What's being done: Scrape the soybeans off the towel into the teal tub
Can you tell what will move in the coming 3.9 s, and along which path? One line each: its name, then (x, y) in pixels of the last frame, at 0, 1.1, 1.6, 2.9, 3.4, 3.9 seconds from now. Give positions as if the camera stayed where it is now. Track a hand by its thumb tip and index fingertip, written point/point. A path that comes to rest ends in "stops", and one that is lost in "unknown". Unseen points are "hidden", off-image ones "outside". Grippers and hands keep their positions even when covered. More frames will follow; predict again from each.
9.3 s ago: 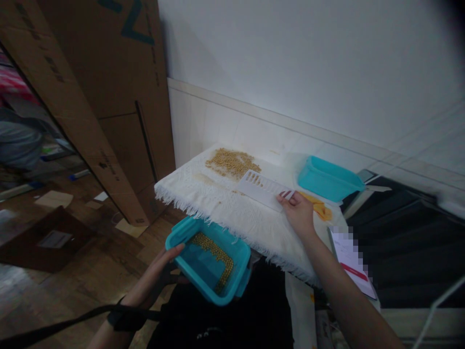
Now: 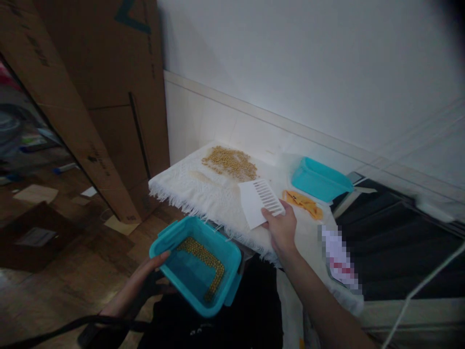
teal plastic tub: (196, 265) (197, 267) (198, 269) (202, 271) stops
white slotted plastic scraper: (260, 202) (250, 196) (247, 197) (225, 179) (227, 180) (229, 179)
right hand: (262, 207)/(276, 200) (250, 202)/(266, 196) (247, 204)/(262, 196) (231, 203)/(229, 176) (236, 202)/(231, 177) (236, 194)/(237, 173)

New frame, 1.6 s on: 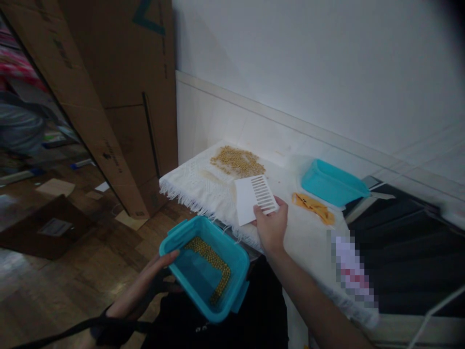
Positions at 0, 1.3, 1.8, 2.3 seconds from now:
white slotted plastic scraper: (256, 198) (234, 179) (236, 180) (238, 179)
right hand: (255, 205)/(271, 197) (240, 203)/(238, 176) (244, 203)/(240, 177) (245, 194)/(246, 173)

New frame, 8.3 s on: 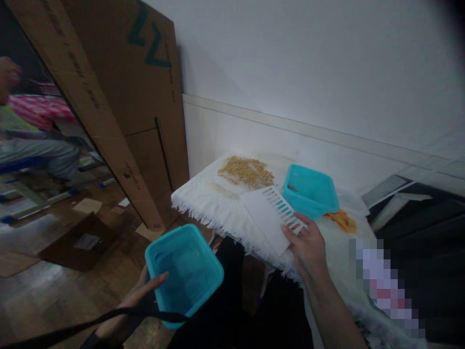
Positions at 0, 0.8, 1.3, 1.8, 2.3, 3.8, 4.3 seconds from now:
teal plastic tub: (185, 273) (199, 253) (200, 249) (203, 248) (204, 247) (198, 247) (199, 246)
white slotted plastic scraper: (272, 217) (258, 192) (252, 199) (244, 201) (238, 220) (238, 203) (230, 199)
left hand: (157, 288)/(163, 276) (190, 248)/(172, 244) (191, 243)/(175, 239) (194, 241)/(177, 236) (194, 237)/(177, 235) (188, 241)/(170, 236) (187, 241)/(171, 236)
right hand: (280, 224)/(293, 212) (268, 201)/(270, 185) (264, 212)/(257, 197) (265, 219)/(252, 205) (260, 235)/(241, 223) (255, 214)/(247, 203) (247, 210)/(239, 200)

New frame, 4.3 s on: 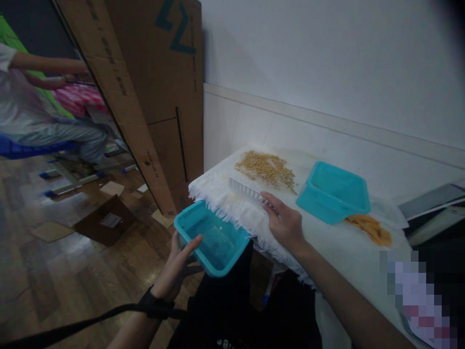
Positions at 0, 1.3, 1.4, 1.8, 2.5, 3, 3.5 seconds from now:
white slotted plastic scraper: (248, 194) (231, 202) (229, 206) (223, 221) (245, 166) (239, 175) (237, 173)
right hand: (266, 207)/(258, 196) (252, 215)/(237, 203) (249, 225)/(234, 212) (253, 240)/(228, 233) (256, 177)/(253, 158) (253, 185)/(246, 172) (251, 180)/(246, 167)

